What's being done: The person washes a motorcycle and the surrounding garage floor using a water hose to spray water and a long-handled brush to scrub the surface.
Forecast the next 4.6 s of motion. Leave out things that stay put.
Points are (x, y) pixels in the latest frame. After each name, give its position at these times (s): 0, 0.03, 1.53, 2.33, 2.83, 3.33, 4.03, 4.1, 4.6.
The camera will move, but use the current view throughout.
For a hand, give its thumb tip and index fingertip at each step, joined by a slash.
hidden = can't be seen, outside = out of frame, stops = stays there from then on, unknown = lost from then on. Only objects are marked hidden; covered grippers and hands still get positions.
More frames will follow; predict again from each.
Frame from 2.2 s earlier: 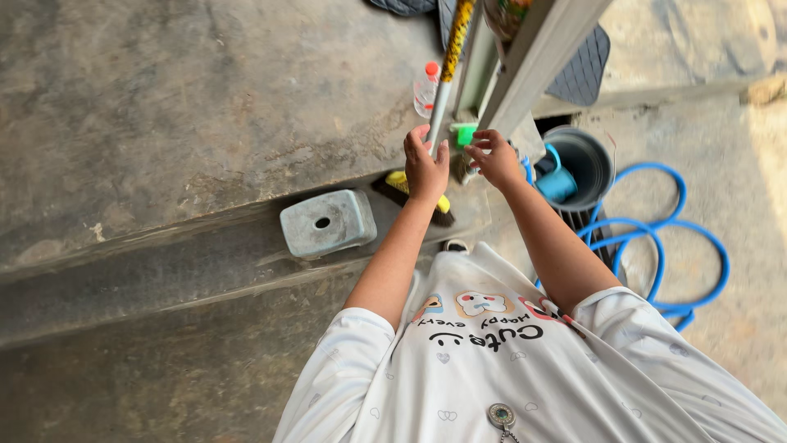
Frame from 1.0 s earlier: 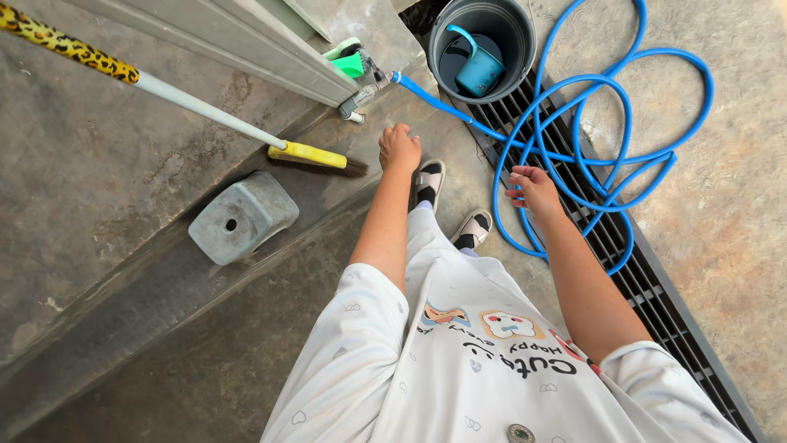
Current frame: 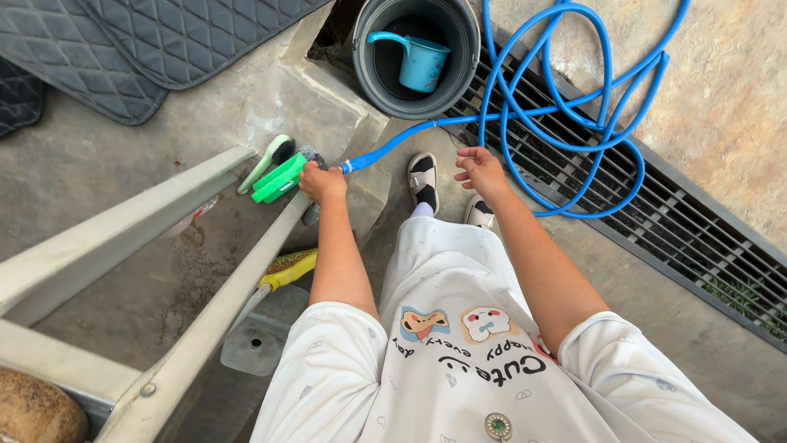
long blue water hose: (572, 111) (572, 111) (572, 111) (572, 111) (574, 150) (602, 138) (589, 130) (588, 129) (568, 115)
black tap handle: (316, 164) (317, 163) (255, 189) hidden hidden hidden hidden hidden hidden
left hand: (336, 169)/(317, 165) (336, 170)/(317, 165) (403, 145)/(400, 136) (426, 123)/(424, 112) (506, 143)/(509, 130) (556, 122)/(553, 118) (525, 70)/(532, 58) (522, 77)/(529, 67) (493, 92)/(495, 98)
right hand: (462, 161)/(460, 153) (465, 162)/(463, 154) (473, 135)/(475, 130) (529, 106)/(535, 101) (580, 143)/(588, 151) (582, 105)/(601, 93) (497, 117)/(508, 91) (495, 118)/(506, 93) (571, 173)/(595, 176)

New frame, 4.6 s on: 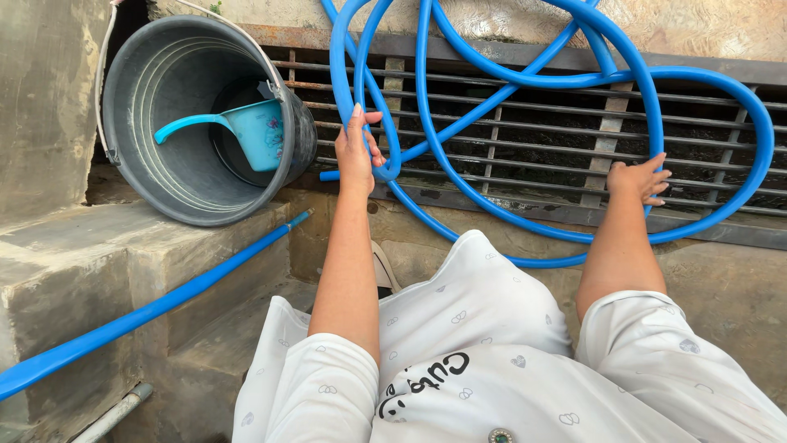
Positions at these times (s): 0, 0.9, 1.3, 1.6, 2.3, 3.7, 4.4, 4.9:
long blue water hose: (516, 80) (514, 80) (524, 93) (515, 95) (466, 104) (453, 116) stops
short blue hose with connector tip: (166, 303) (166, 303) (166, 303) (166, 303) (151, 311) (167, 312) (164, 315) (165, 307)
left hand: (356, 111)/(378, 119) (416, 125)/(396, 107) (487, 180)/(479, 144) (454, 191)/(442, 164) (324, 221)/(309, 208) (327, 208)/(317, 204) (326, 214)/(320, 212) (328, 218)/(322, 220)
right hand: (618, 165)/(669, 150) outside (689, 86)/(699, 75) (520, 111)/(526, 94) (465, 81)/(461, 54) (363, 199)/(376, 187) (364, 199)/(375, 187) (366, 201)/(374, 193)

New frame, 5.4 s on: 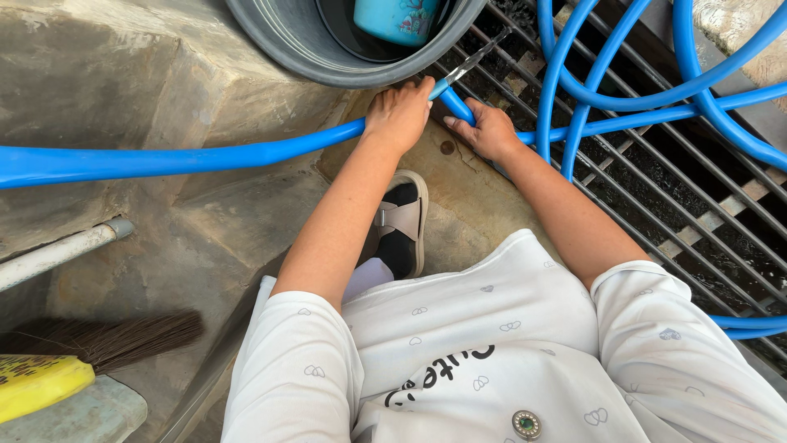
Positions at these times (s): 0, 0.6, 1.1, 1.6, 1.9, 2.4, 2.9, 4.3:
long blue water hose: (615, 105) (617, 100) (611, 97) (625, 99) (632, 97) (614, 95) (622, 98) (621, 94)
short blue hose with connector tip: (215, 158) (105, 261) (105, 261) (105, 261) (155, 149) (178, 151) (186, 165) (204, 131)
left hand: (427, 108)/(425, 86) (356, 48)/(343, 61) unknown
right hand: (447, 123)/(463, 123) (445, 118)/(463, 112) (459, 122)/(474, 119) (455, 128)/(467, 121) (450, 138)/(464, 131) (443, 139)/(457, 133) (452, 142)/(462, 136) (460, 153)/(465, 144)

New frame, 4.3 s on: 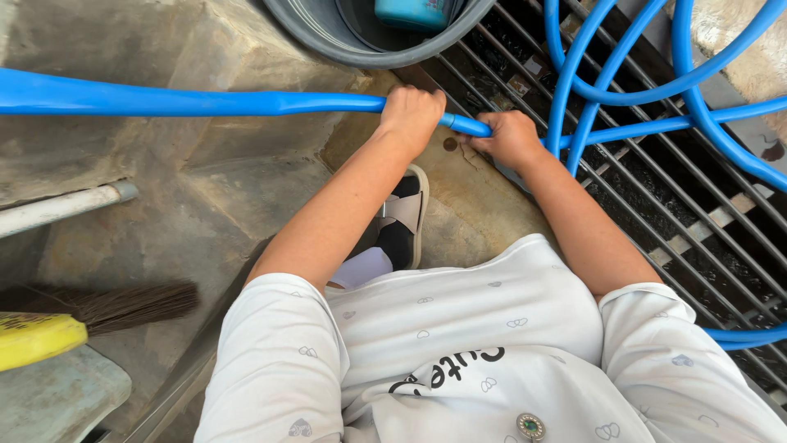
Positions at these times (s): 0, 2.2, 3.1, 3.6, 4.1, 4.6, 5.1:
long blue water hose: (621, 98) (688, 116) (704, 125) (706, 115) (752, 118) outside hidden
short blue hose with connector tip: (221, 103) (242, 102) stops
left hand: (423, 123)/(427, 116) outside (548, 104)/(518, 82) (657, 14)/outside (771, 36)/(770, 7) outside outside
right hand: (465, 149)/(469, 141) (611, 14)/(617, 8) (641, 95)/(676, 62) (655, 125)/(661, 126) (711, 96)/(687, 100) outside unknown

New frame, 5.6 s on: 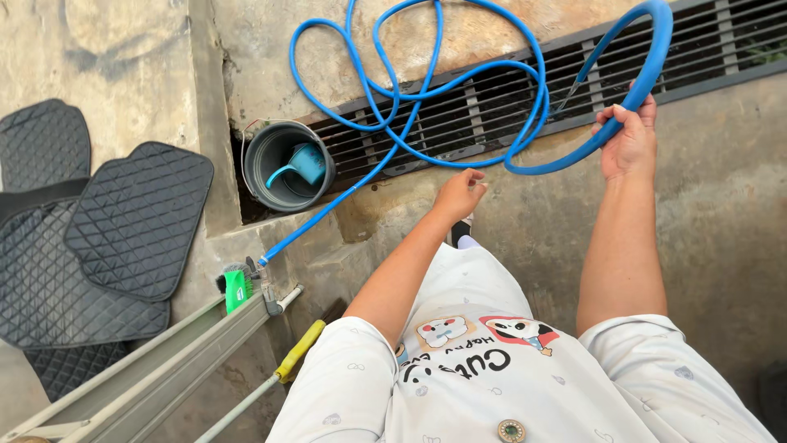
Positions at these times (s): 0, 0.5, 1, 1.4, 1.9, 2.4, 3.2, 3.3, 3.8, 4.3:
long blue water hose: (430, 96) (580, 86) (670, 99) (615, 88) (724, 91) outside outside outside outside outside
left hand: (485, 187)/(480, 177) (648, 219)/(639, 210) outside outside outside outside outside outside outside outside
right hand: (618, 110)/(636, 85) (756, 235)/outside outside outside outside outside outside outside outside outside

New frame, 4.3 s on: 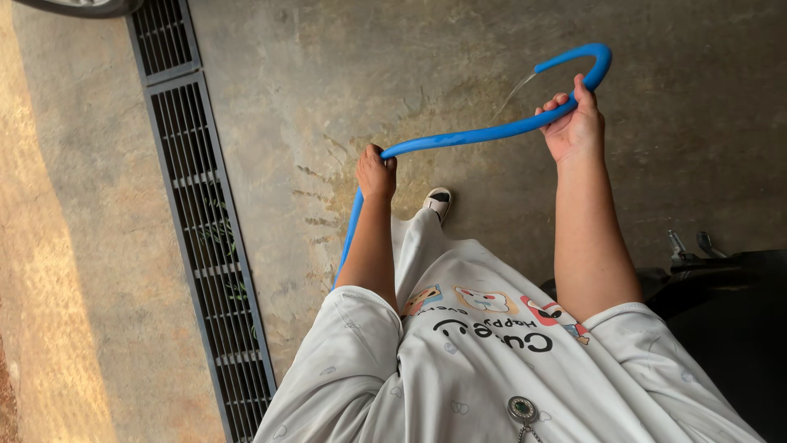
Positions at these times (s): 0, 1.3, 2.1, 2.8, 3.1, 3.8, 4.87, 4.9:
long blue water hose: (363, 197) (449, 203) (524, 212) (636, 110) (678, 95) (722, 45) outside outside
left hand: (390, 156)/(381, 151) (522, 93)/(504, 101) (594, 105)/(568, 117) (718, 4)/(687, 20) outside outside outside outside
right hand: (586, 78)/(577, 74) outside outside outside outside outside outside outside

